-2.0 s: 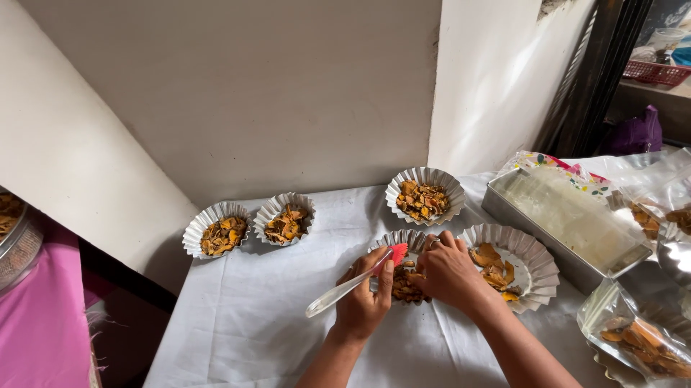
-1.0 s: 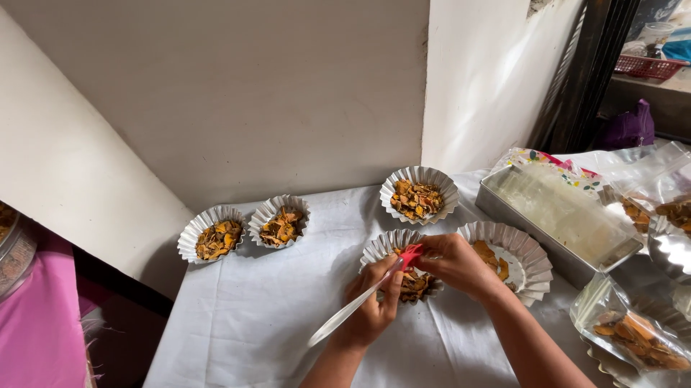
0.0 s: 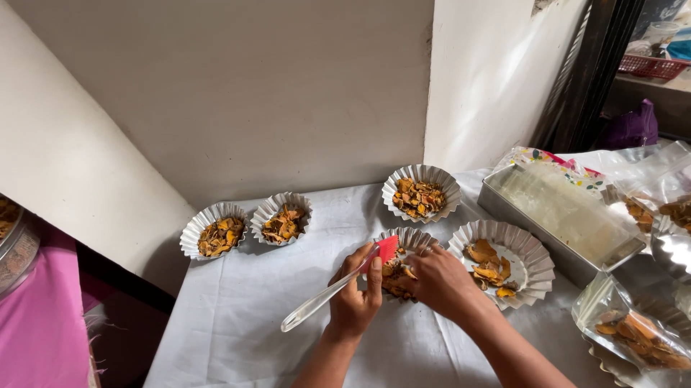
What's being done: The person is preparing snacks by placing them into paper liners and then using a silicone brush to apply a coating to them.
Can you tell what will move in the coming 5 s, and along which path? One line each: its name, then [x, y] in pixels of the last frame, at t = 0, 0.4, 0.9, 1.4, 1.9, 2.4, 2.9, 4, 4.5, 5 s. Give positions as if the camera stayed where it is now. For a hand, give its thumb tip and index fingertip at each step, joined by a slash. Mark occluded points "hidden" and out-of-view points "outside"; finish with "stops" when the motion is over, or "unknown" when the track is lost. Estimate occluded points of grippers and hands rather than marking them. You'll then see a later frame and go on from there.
red silicone brush with clear handle: [345, 280] [349, 281] [347, 294] [353, 273] [354, 269] [352, 269] [348, 271] [346, 280] [346, 270] [348, 272]
right hand: [400, 280]/[405, 263] [412, 274]/[420, 282] [396, 260]/[394, 257] [407, 245]/[404, 248] [452, 246]/[451, 244] [498, 261]/[509, 258] [390, 288]/[401, 278] [408, 246]/[403, 245] [494, 262]/[500, 257] [424, 277]/[429, 281]

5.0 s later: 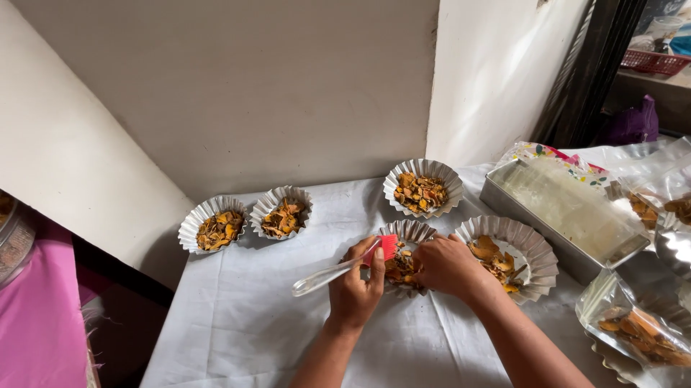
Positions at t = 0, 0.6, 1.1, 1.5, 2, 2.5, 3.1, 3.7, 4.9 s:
red silicone brush with clear handle: [349, 266] [345, 268] [353, 272] [364, 267] [352, 268] [348, 267] [341, 278] [341, 271] [350, 269]
left hand: [381, 253]/[374, 238] [381, 255]/[374, 239] [387, 260]/[383, 243] [397, 262]/[392, 245] [385, 259]/[380, 244] [382, 256]/[377, 241] [376, 262]/[370, 243] [375, 255]/[370, 238] [383, 260]/[378, 243]
right hand: [425, 272]/[430, 275] [412, 253]/[413, 252] [414, 254]/[413, 252] [418, 246]/[418, 245] [448, 228]/[452, 228] [430, 264]/[440, 266] [411, 246]/[410, 249] [444, 241]/[443, 240] [410, 245]/[407, 252]

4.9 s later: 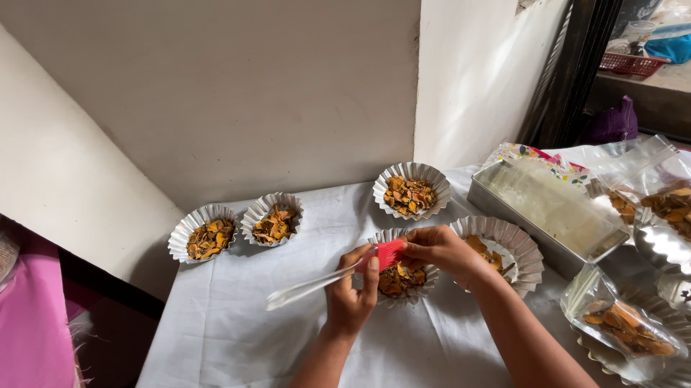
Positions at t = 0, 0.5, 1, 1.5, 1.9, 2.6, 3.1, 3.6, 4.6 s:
red silicone brush with clear handle: [341, 274] [337, 267] [334, 268] [331, 270] [329, 273] [332, 264] [332, 266] [328, 268] [328, 262]
left hand: [373, 263]/[369, 247] [370, 257]/[366, 242] [365, 256]/[361, 242] stops
right hand: [401, 248]/[398, 255] [408, 251]/[402, 258] [477, 237]/[467, 251] [380, 286]/[394, 289] [397, 262]/[401, 264] [417, 244]/[419, 242] [397, 273]/[394, 260] [395, 266]/[393, 263] [477, 263]/[485, 260]

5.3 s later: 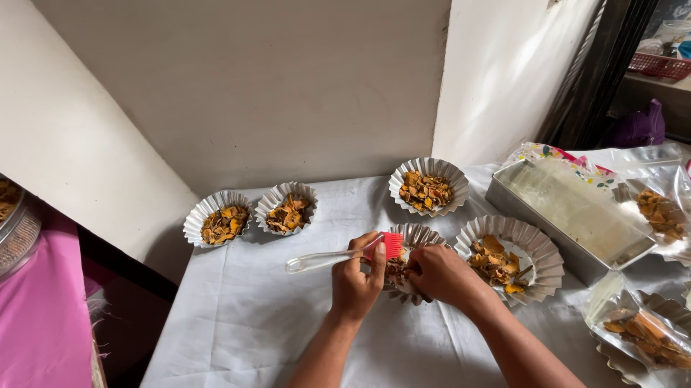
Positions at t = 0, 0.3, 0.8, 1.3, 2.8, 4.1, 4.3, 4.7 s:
right hand: [409, 278]/[421, 281] [411, 258]/[410, 255] [417, 245]/[412, 244] [470, 242]/[465, 238] [417, 264]/[421, 278] [418, 246]/[413, 243] [419, 244]/[415, 243] [450, 237]/[441, 234]

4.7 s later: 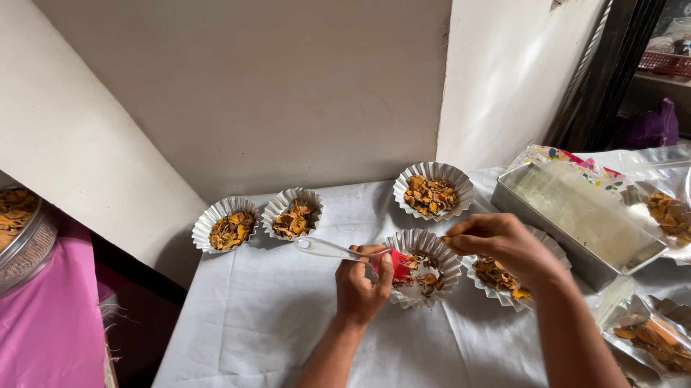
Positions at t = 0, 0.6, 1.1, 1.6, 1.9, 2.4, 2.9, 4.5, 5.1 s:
red silicone brush with clear handle: [355, 255] [378, 262] [352, 259] [350, 258] [348, 253] [342, 250] [351, 251] [353, 253] [335, 255]
left hand: [384, 259]/[385, 250] [410, 264]/[407, 249] [386, 248]/[378, 235] [385, 247]/[379, 237] [379, 247]/[379, 240] [376, 248]/[376, 243] [382, 254]/[381, 245] [383, 253]/[382, 242] [367, 240]/[364, 233]
right hand: [455, 241]/[446, 238] [475, 240]/[459, 228] [403, 287]/[411, 266] [410, 270]/[412, 268] [414, 241]/[416, 244] [421, 235]/[420, 237] [496, 240]/[493, 239] unknown

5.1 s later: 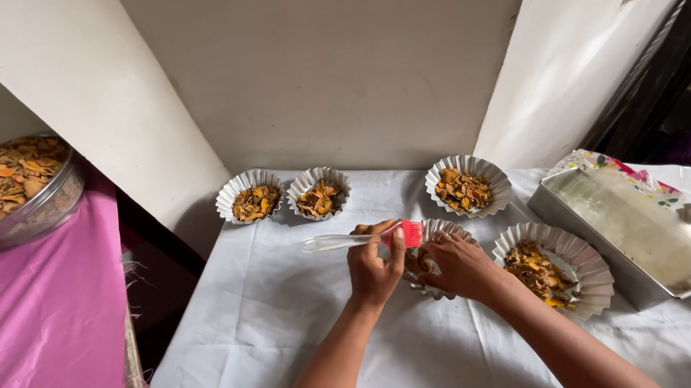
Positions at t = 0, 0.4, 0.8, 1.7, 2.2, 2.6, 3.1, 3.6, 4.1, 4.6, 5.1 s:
red silicone brush with clear handle: [364, 239] [364, 238] [363, 240] [389, 242] [428, 254] [405, 244] [392, 237] [362, 230] [353, 230] [365, 231] [418, 254]
left hand: [399, 227]/[396, 220] [399, 228]/[396, 221] [402, 233]/[400, 225] [422, 247]/[423, 239] [451, 260]/[448, 250] [428, 260]/[426, 263] [419, 248]/[421, 246] [393, 227]/[395, 223] [384, 223]/[386, 222] [396, 231]/[398, 228] [444, 261]/[440, 256]
right hand: [419, 278]/[424, 251] [426, 268]/[422, 260] [437, 252]/[434, 244] [484, 236]/[476, 223] [530, 243]/[526, 241] [525, 231]/[519, 242] [467, 245]/[465, 239] [414, 271]/[440, 273] [409, 259]/[419, 268] [431, 237]/[431, 235] [513, 256]/[526, 243]

